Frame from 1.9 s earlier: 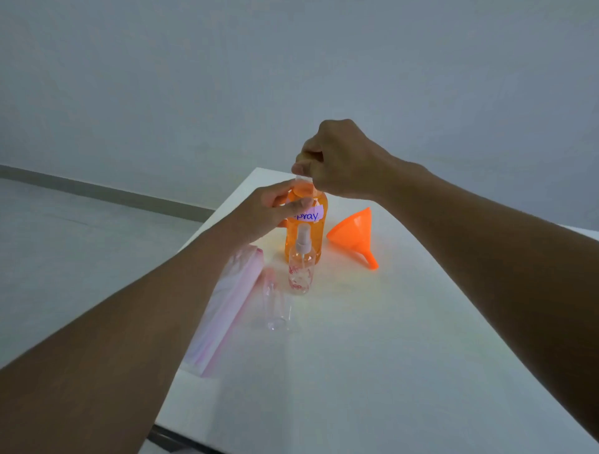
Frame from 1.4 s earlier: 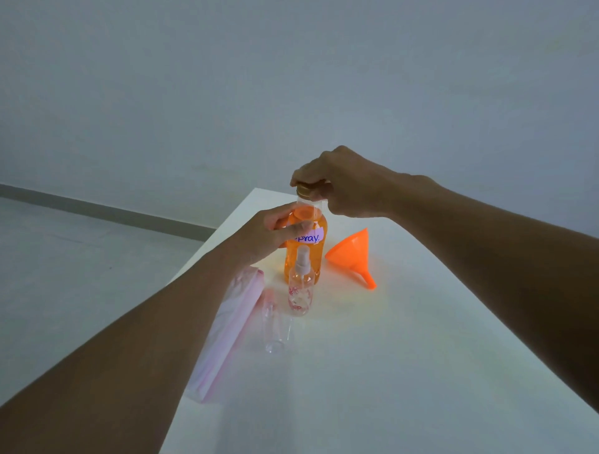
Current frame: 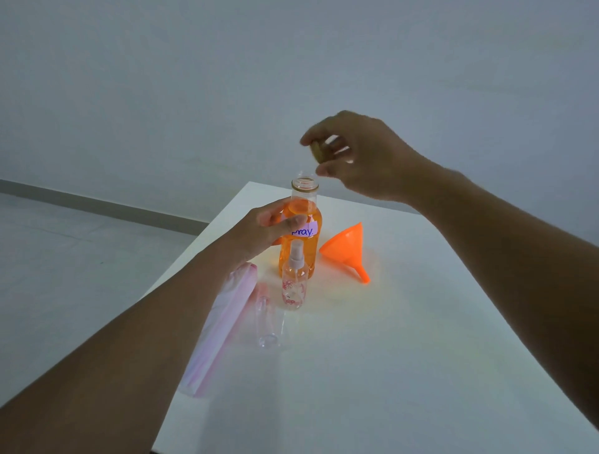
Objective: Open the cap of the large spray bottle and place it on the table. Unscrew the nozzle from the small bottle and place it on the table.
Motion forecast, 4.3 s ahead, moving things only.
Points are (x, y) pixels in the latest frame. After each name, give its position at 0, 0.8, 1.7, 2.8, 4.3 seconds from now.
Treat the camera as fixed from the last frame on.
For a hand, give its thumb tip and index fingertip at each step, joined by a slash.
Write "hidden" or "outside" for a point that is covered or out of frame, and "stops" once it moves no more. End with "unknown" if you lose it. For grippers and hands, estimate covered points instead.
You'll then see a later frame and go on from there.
gold bottle cap: (318, 151) (340, 293) hidden (343, 294) (343, 294)
small clear bottle with red flower print: (294, 286) (294, 286) (303, 283) (537, 419) outside
whitish spray nozzle: (297, 253) (297, 253) (317, 249) (579, 377) outside
left hand: (306, 214)/(311, 205) (308, 257)/(309, 236) (287, 284)/(283, 244) outside/(575, 424) outside
right hand: (322, 174)/(313, 151) (338, 300)/(342, 294) (306, 262)/(316, 261) outside outside

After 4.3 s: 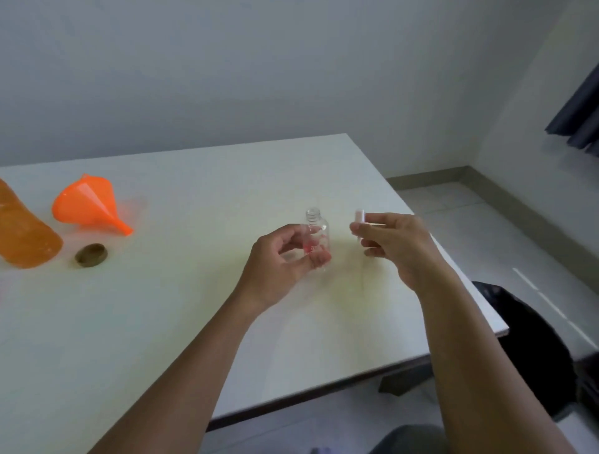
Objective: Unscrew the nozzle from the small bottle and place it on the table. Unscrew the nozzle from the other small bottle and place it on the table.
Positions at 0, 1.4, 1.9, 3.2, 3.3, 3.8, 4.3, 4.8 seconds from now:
whitish spray nozzle: (359, 223) hidden (300, 236) stops
small plain clear bottle: outside outside hidden (170, 288) (171, 286) (170, 295) (187, 294) (185, 301)
pink spray nozzle: outside outside hidden (232, 239) (230, 238) (214, 238) (220, 236) (217, 243)
left hand: (330, 255)/(320, 237) (264, 275)/(270, 251) (1, 330)/outside (190, 289)/(180, 259) (189, 286)/(179, 259) (151, 277)/(197, 306) (167, 279)/(211, 298) (169, 284)/(213, 309)
right hand: (351, 228)/(360, 222) (352, 243)/(346, 239) (154, 324)/(146, 304) (206, 253)/(220, 245) (208, 254)/(210, 252) (197, 258)/(179, 251) (187, 262)/(196, 235) (197, 267)/(193, 231)

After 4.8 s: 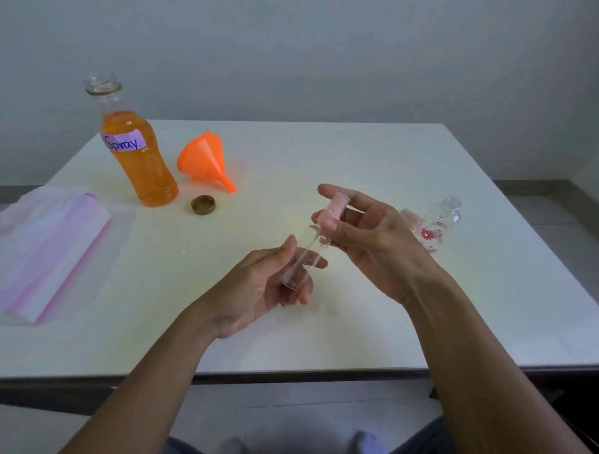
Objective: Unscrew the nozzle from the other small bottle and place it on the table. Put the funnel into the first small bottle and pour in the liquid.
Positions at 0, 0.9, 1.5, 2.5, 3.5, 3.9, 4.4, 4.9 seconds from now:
orange funnel: (205, 160) (205, 160) (205, 160) (205, 160) (205, 160) (205, 160) (205, 160) (198, 149)
small plain clear bottle: (303, 257) (296, 253) (261, 236) (265, 237) stops
pink spray nozzle: (333, 210) (330, 206) (364, 195) (334, 233) stops
left hand: (294, 238)/(325, 270) (286, 234)/(316, 266) (270, 247)/(270, 239) (279, 244)/(261, 231) (190, 254)/(192, 235) (124, 163)/(79, 137) (151, 148)/(112, 120) (156, 161)/(115, 121)
right hand: (325, 226)/(317, 193) (322, 217)/(314, 189) (352, 194)/(349, 180) (330, 240)/(342, 255) (316, 299)/(306, 290) (238, 310)/(225, 301) (190, 208)/(188, 175) (176, 162)/(214, 125)

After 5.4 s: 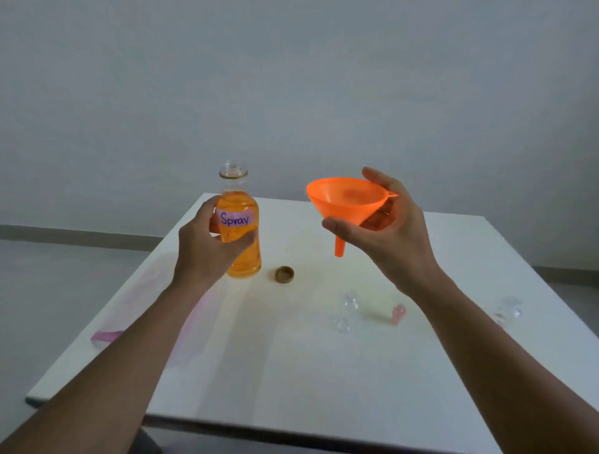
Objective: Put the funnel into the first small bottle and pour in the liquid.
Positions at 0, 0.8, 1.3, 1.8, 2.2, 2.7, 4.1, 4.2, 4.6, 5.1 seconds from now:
large bottle labeled Spray: (239, 223) (279, 257) (288, 253) (290, 241) (291, 236) stops
orange funnel: (345, 204) (372, 252) (364, 261) (361, 261) stops
left hand: (255, 232)/(228, 200) (297, 269)/(268, 225) (300, 272)/(282, 220) (284, 260)/(297, 210) (276, 254)/(298, 207) (274, 252)/(301, 208) stops
right hand: (327, 224)/(365, 172) (358, 274)/(387, 226) (349, 290)/(378, 235) (344, 291)/(374, 235) stops

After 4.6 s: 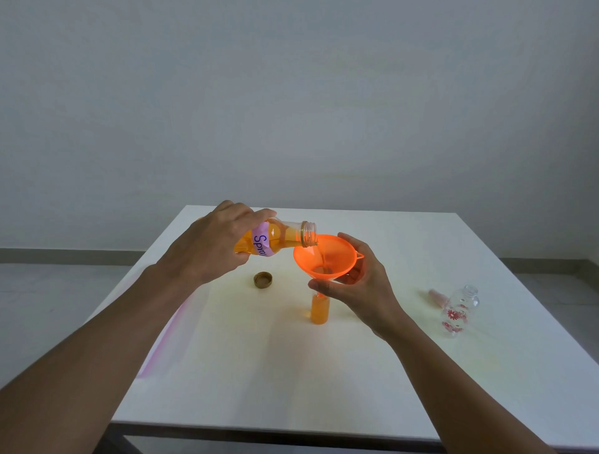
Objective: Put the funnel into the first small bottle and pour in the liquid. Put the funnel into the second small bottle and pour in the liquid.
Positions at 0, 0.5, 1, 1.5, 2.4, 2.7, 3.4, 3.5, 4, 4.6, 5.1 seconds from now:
large bottle labeled Spray: (261, 239) (262, 239) (263, 248) (254, 249) (313, 231) (387, 234) (426, 236) (426, 238) (416, 235) stops
orange funnel: (325, 260) (325, 261) (326, 255) (326, 254) (462, 206) (527, 232) (492, 257) (489, 259) (488, 259) stops
left hand: (241, 254)/(268, 212) (245, 255)/(269, 212) (263, 269)/(263, 218) (265, 267)/(246, 219) (327, 252)/(311, 196) (402, 255)/(388, 194) (418, 258)/(430, 204) (411, 257)/(432, 207) (393, 246)/(424, 206) (392, 241)/(424, 205) (391, 240)/(424, 204)
right hand: (311, 287)/(338, 235) (311, 288)/(338, 236) (312, 282)/(339, 230) (312, 279)/(340, 229) (448, 225)/(473, 187) (510, 259)/(532, 217) (482, 284)/(504, 235) (480, 287)/(502, 237) (477, 288)/(501, 234) stops

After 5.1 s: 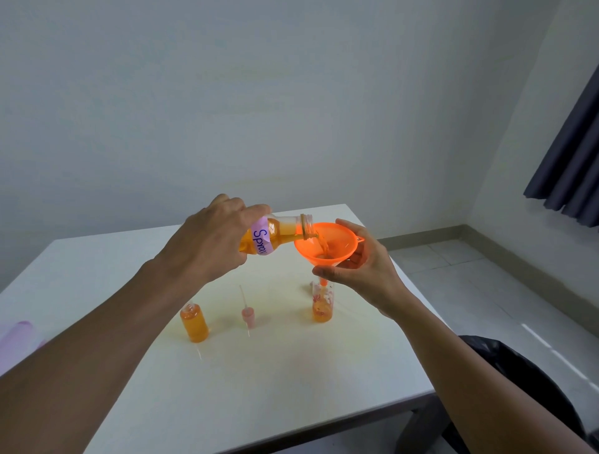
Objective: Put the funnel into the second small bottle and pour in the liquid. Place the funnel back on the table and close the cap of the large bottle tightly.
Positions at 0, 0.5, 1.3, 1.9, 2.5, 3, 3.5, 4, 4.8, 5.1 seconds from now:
large bottle labeled Spray: (261, 235) (258, 235) (257, 233) (257, 236) (258, 239) (256, 236) (227, 240) (125, 254) (70, 267) (70, 268)
orange funnel: (326, 246) (324, 247) (324, 247) (324, 248) (324, 249) (325, 246) (326, 243) (224, 199) (134, 261) (136, 265)
left hand: (238, 245)/(265, 205) (235, 244)/(262, 205) (235, 243)/(263, 202) (236, 245)/(263, 205) (240, 253)/(262, 210) (242, 255)/(256, 205) (218, 265)/(226, 207) (139, 269)/(104, 219) (91, 273)/(47, 248) (93, 273)/(49, 249)
right hand: (317, 276)/(337, 222) (315, 275)/(335, 222) (314, 275)/(336, 223) (315, 275)/(336, 224) (315, 275)/(336, 223) (313, 272)/(338, 220) (312, 268)/(341, 218) (195, 220)/(241, 172) (112, 270)/(153, 243) (109, 281)/(153, 252)

